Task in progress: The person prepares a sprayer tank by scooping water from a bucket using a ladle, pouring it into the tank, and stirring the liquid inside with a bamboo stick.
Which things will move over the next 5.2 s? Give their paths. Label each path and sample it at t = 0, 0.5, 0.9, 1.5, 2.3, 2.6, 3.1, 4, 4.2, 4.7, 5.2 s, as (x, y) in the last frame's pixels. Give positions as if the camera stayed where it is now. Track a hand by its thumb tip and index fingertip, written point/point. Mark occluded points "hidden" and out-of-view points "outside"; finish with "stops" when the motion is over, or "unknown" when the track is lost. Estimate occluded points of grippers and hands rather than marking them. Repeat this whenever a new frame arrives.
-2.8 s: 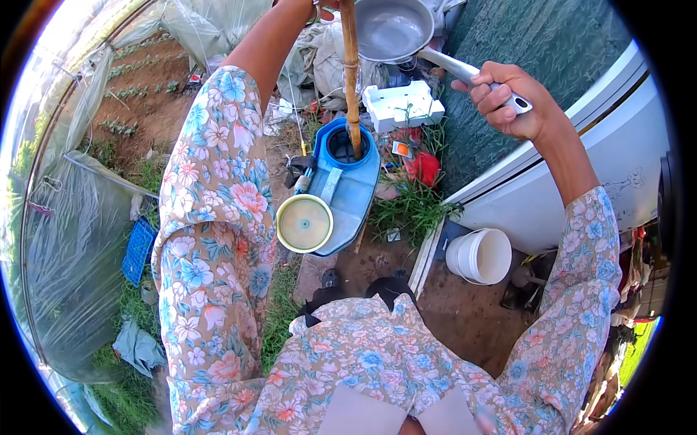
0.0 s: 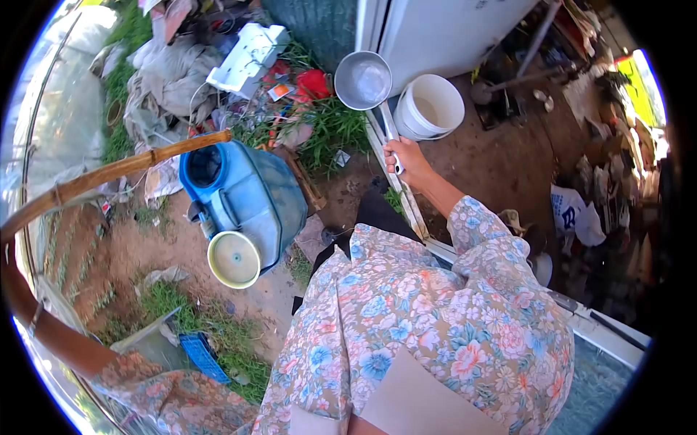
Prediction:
metal ladle with long handle: (368, 87) (444, 102) (453, 108) (453, 108) (453, 108) (453, 108) (453, 108) (427, 109) (429, 109) (417, 106) (438, 84)
bamboo stick: (103, 176) (309, 24) (407, 116) (535, 251) (544, 291) (540, 290) (519, 257) stops
right hand: (387, 145)/(391, 145) (458, 100)/(455, 104) (459, 138)/(460, 123) (538, 239)/(542, 245) (549, 281)/(553, 288) (543, 279)/(548, 285) (528, 214)/(530, 214) (440, 104)/(440, 103) (449, 122)/(448, 123) (425, 120)/(425, 121) (456, 114)/(455, 116)

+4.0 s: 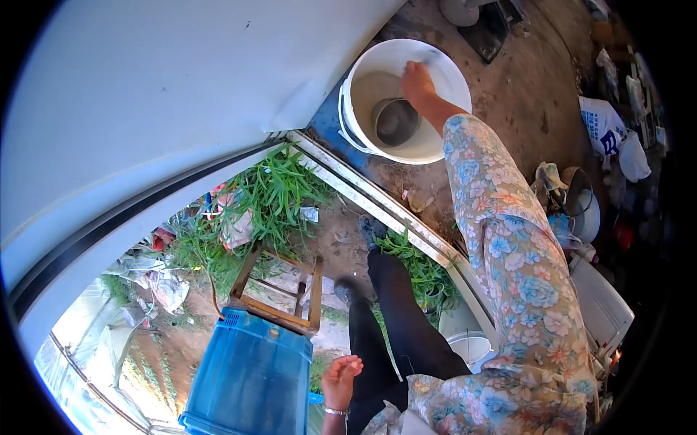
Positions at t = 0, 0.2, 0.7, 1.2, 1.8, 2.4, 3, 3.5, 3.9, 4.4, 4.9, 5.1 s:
metal ladle with long handle: (397, 117) (402, 117) (376, 116) (410, 118) outside outside outside outside stops
left hand: (354, 363)/(354, 358) (353, 360)/(353, 354) (350, 360)/(350, 355) (352, 395)/(352, 387) outside outside unknown
right hand: (416, 89)/(414, 82) (444, 119)/(443, 117) (400, 130)/(401, 130) (471, 164)/(467, 164) outside outside outside outside outside outside outside outside

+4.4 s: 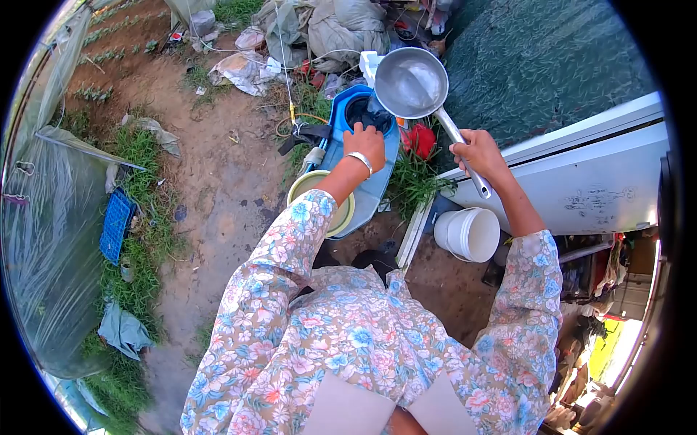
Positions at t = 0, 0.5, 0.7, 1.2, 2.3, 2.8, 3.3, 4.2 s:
metal ladle with long handle: (417, 89) (409, 88) (402, 88) (404, 75) (475, 238) (471, 226) (463, 224) (509, 189)
right hand: (455, 148)/(456, 150) (451, 152)/(456, 148) (448, 156)/(452, 141) (446, 157)/(453, 130) (470, 246)/(470, 249) (467, 234)/(465, 236) (460, 234)/(459, 237) (518, 238)/(510, 230)

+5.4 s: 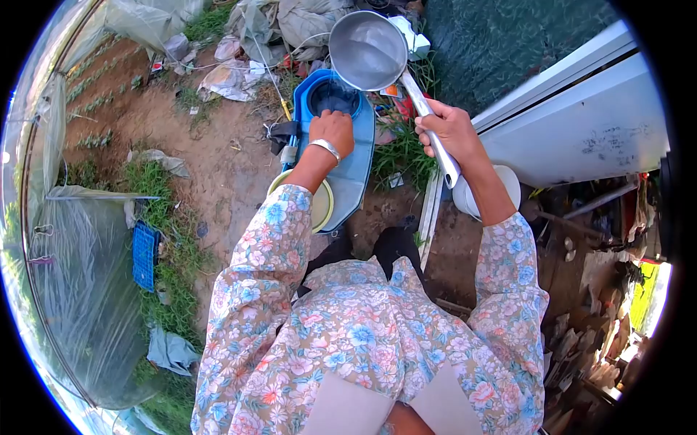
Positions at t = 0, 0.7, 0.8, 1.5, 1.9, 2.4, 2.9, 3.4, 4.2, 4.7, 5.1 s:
metal ladle with long handle: (375, 59) (368, 57) (408, 58) (504, 196) (492, 196) (488, 181) (527, 184) (505, 118) (371, 67) (364, 59) (351, 55)
left hand: (344, 133)/(344, 126) (349, 139)/(347, 115) (349, 140)/(348, 115) (344, 127)/(332, 117) (344, 126)/(335, 121) (347, 124)/(338, 120) (352, 129)/(351, 116) (350, 139)/(346, 117) (346, 132)/(346, 129) stops
right hand: (420, 118)/(413, 109) (429, 149)/(428, 119) (452, 152)/(456, 125) (503, 208)/(503, 211) (489, 203)/(488, 206) (485, 185)/(484, 187) (529, 214)/(524, 212) (530, 182)/(519, 176) (423, 125)/(413, 115) (410, 129)/(403, 111) (411, 144)/(412, 112)

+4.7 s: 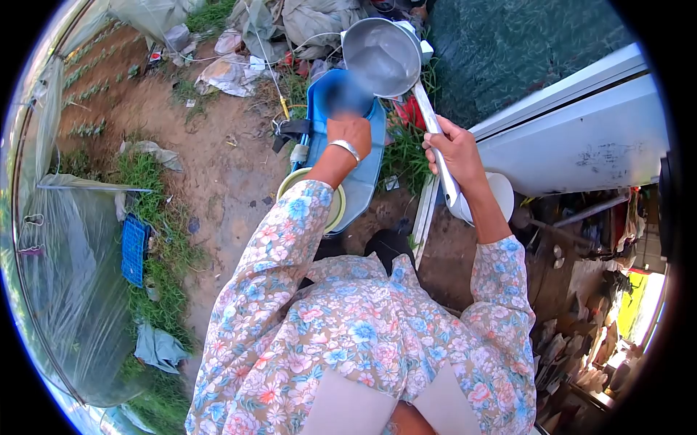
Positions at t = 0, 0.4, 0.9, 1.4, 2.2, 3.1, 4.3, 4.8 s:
metal ladle with long handle: (389, 64) (378, 59) (520, 170) (497, 205) (484, 190) (496, 130) (390, 73) (413, 71)
left hand: (359, 135)/(358, 131) (361, 137)/(356, 128) (361, 136)/(358, 117) (333, 122)/(321, 116) (368, 119)/(357, 114) (358, 130)/(356, 129) stops
right hand: (429, 137)/(422, 119) (429, 151)/(431, 120) (514, 204)/(511, 201) (494, 213)/(491, 215) (480, 198)/(480, 199) (524, 192)/(512, 185) (428, 145)/(423, 126) (445, 168)/(450, 145)

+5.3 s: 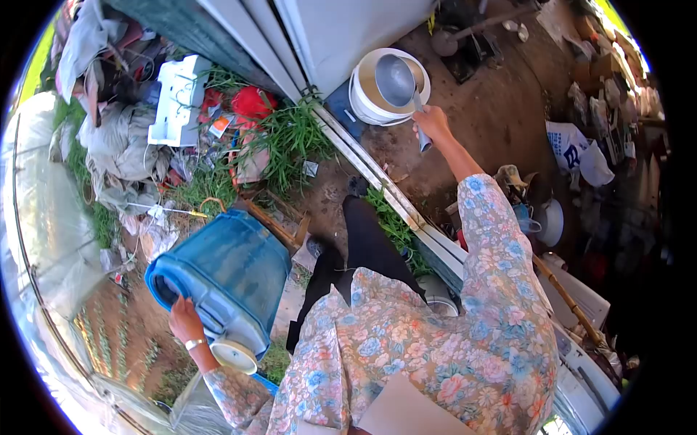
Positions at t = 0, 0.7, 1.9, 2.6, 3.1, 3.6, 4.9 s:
metal ladle with long handle: (397, 84) (387, 84) (342, 118) (136, 326) (125, 330) (124, 335) (138, 289)
left hand: (188, 301)/(180, 297) (186, 307)/(184, 309) (199, 304)/(185, 301) (158, 288)/(159, 281) (156, 282)/(158, 277) (151, 281)/(152, 279) (185, 305)/(181, 298)
right hand: (414, 114)/(413, 117) (385, 95)/(385, 99) (414, 153)/(403, 149) (180, 345)/(176, 326) (171, 346)/(169, 331) (177, 355)/(163, 331) (209, 327)/(200, 297)

